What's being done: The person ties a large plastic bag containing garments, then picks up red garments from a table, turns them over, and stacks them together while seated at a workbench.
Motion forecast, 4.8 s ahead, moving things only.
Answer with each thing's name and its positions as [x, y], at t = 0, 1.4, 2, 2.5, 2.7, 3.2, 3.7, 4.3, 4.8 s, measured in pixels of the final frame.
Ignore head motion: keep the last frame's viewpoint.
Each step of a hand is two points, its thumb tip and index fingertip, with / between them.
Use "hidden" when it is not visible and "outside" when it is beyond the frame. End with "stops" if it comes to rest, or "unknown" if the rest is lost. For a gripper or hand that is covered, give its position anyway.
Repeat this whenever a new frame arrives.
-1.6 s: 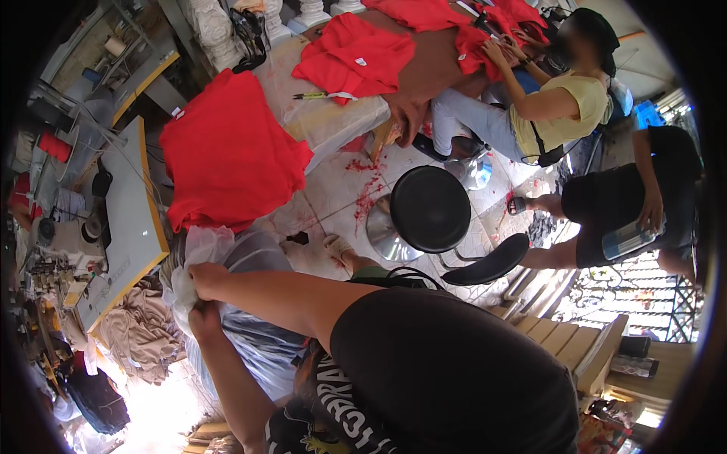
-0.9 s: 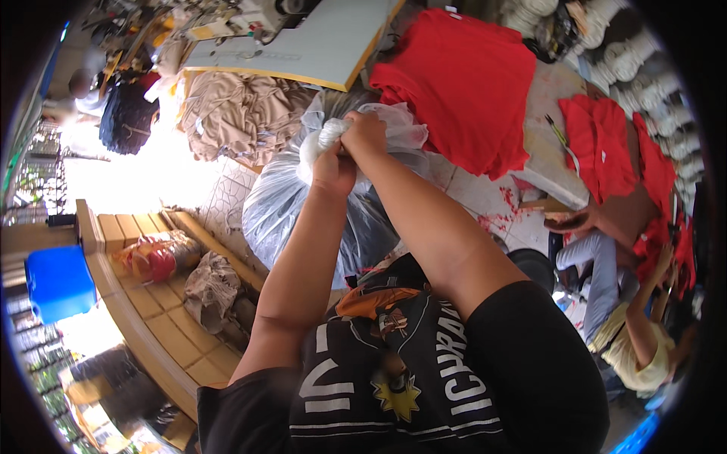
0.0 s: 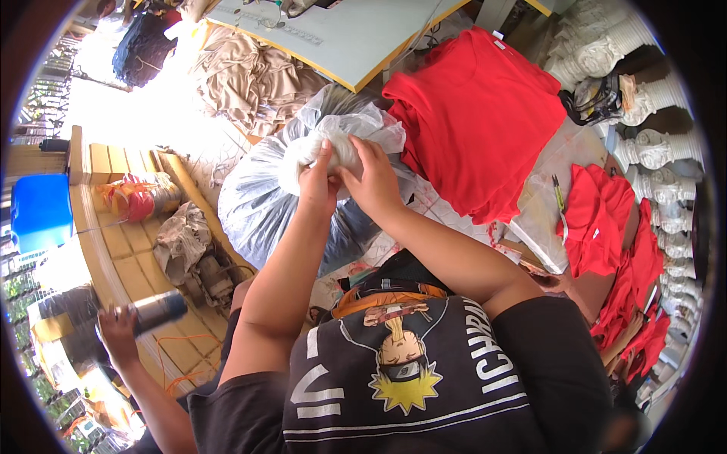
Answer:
large plastic bag of garments: [304, 187] [285, 199] [274, 190] [293, 190] [282, 198] [276, 189] [301, 176] [324, 177] [291, 181]
left hand: [325, 143]/[330, 145] [319, 180]/[323, 159] [289, 183]/[272, 151] [271, 125]/[287, 118] [270, 118]/[289, 111] [356, 181]/[307, 130] [342, 146]/[325, 120] [322, 150]/[306, 115] [297, 111]/[301, 108]
right hand: [342, 168]/[354, 138] [346, 150]/[358, 134] [325, 168]/[305, 154] [329, 164]/[341, 135] [300, 173]/[303, 122] [318, 117]/[326, 104] [301, 174]/[295, 160] [379, 82]/[369, 82] [312, 117]/[313, 108]

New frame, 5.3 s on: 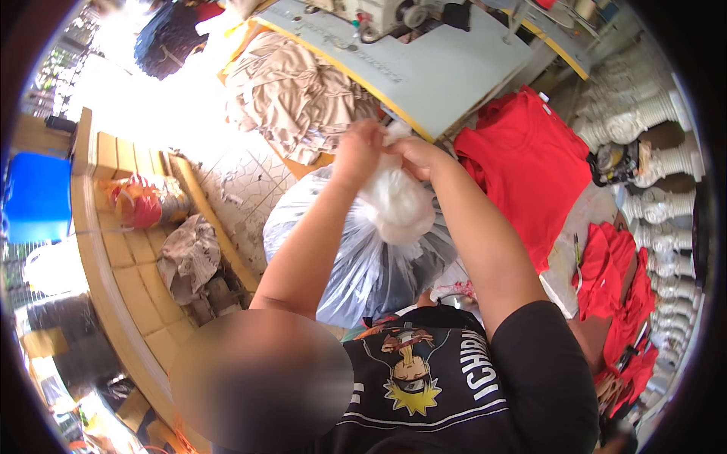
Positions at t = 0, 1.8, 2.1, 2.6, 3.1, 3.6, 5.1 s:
large plastic bag of garments: [366, 233] [366, 215] [372, 224] [378, 226] stops
left hand: [384, 137]/[376, 129] [358, 135]/[356, 137] [377, 132]/[374, 123] [597, 373]/[588, 367] unknown
right hand: [381, 146]/[378, 152] [351, 190]/[352, 183] [387, 202]/[389, 189] [507, 325]/[509, 316] [469, 428]/[473, 443] [499, 427]/[503, 426] [574, 236]/[574, 223]

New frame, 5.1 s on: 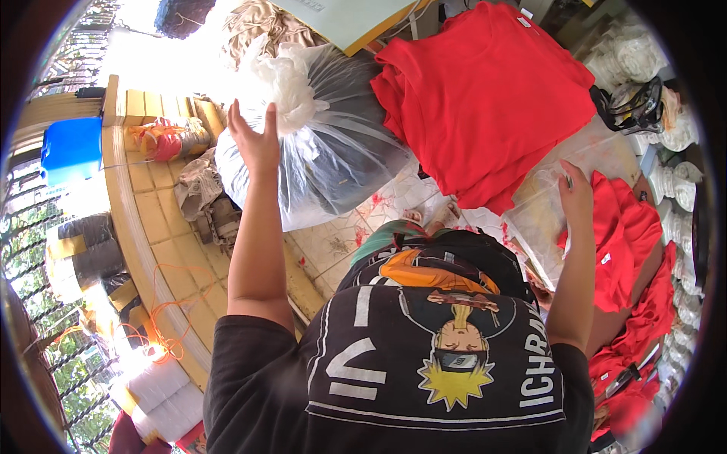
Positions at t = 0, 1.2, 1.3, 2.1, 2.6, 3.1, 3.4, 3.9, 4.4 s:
red shirt with logo patch: [619, 236] [619, 236] [619, 236] [608, 239] [616, 262] [607, 276] stops
green thread snips with white ribbon: [568, 182] [568, 182] [568, 182] [556, 190] [547, 155] [587, 363] [589, 394] [626, 353] [643, 261]
left hand: [279, 106]/[237, 100] [476, 229]/[484, 219] [515, 233]/[521, 224] [558, 203]/[566, 188] [550, 175]/[554, 147] [578, 360]/[593, 364] [488, 438]/[499, 446] outside [590, 411]/[589, 417]
right hand: [562, 176]/[562, 160] [577, 323]/[583, 320] [589, 321]/[593, 317] [585, 260]/[593, 253] [613, 315]/[613, 312] [581, 386]/[585, 361] [594, 401]/[600, 384] [621, 356]/[624, 345] [643, 264]/[643, 260]

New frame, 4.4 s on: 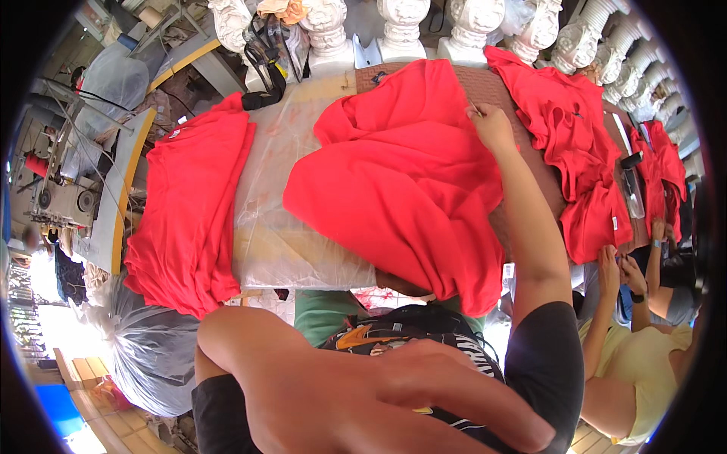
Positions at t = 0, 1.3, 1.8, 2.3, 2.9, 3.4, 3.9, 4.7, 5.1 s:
red shirt with logo patch: [403, 182] [418, 195] [425, 195] [425, 195] [425, 195] [425, 195] [426, 192] [432, 216] [430, 213]
green thread snips with white ribbon: [476, 110] [583, 166] [526, 189] [475, 208] [472, 210] [470, 209] [457, 226] [547, 215] [533, 240]
left hand: outside [286, 160]/[292, 132] outside outside outside outside outside [425, 252]/[430, 241] [368, 227]/[376, 208]
right hand: [472, 112]/[473, 109] [580, 182]/[572, 164] [519, 195]/[513, 181] [468, 204]/[466, 195] [466, 210]/[463, 199] [462, 210]/[462, 198] [462, 227]/[457, 209] [537, 216]/[534, 203] [522, 243]/[525, 233]

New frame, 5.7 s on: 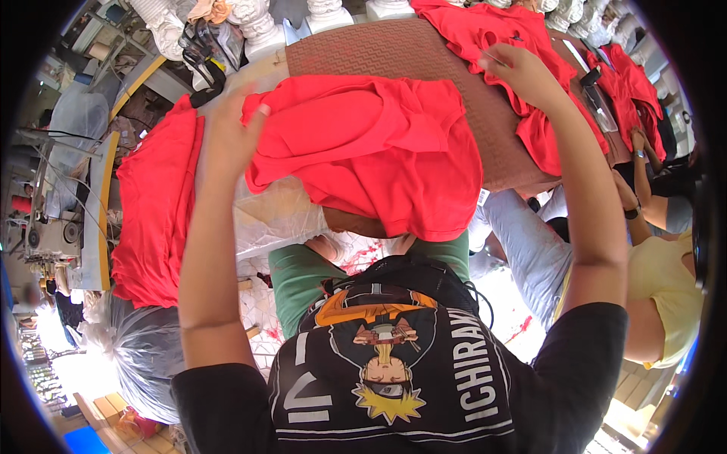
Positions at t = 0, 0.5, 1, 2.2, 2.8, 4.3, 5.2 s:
red shirt with logo patch: [363, 150] [360, 150] [347, 140] [325, 136] [350, 131] [283, 40] [364, 139]
green thread snips with white ribbon: [491, 59] [471, 151] [493, 93] [463, 139] [510, 120] hidden [375, 169]
left hand: [259, 110]/[254, 90] [315, 157]/[311, 148] [273, 49]/[271, 40] [413, 123]/[419, 117] [300, 99]/[308, 79] unknown
right hand: [479, 68]/[488, 66] [460, 166]/[470, 164] [482, 91]/[488, 83] [432, 133]/[441, 106] [473, 100]/[482, 82] unknown

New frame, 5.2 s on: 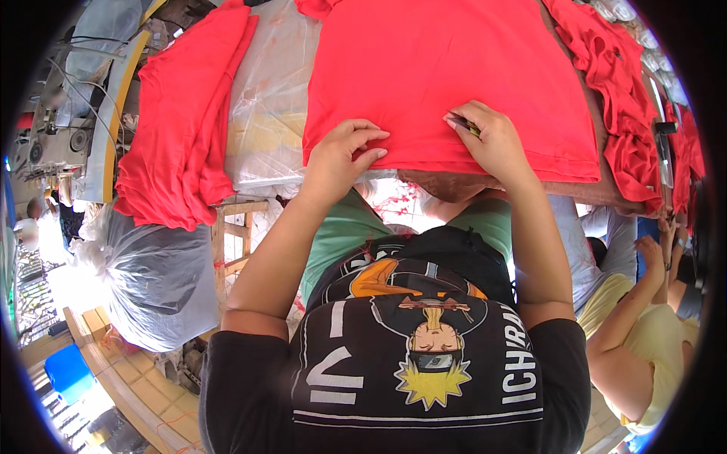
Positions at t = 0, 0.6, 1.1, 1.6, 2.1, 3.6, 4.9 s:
green thread snips with white ribbon: [465, 124] [471, 122] [470, 121] [471, 121] [477, 122] [478, 117] [472, 119]
left hand: [381, 153]/[383, 139] [373, 180]/[367, 189] [394, 192]/[397, 186] [407, 196]/[397, 188] [353, 246]/[324, 207] [291, 208]/[284, 211] [388, 209]/[386, 198]

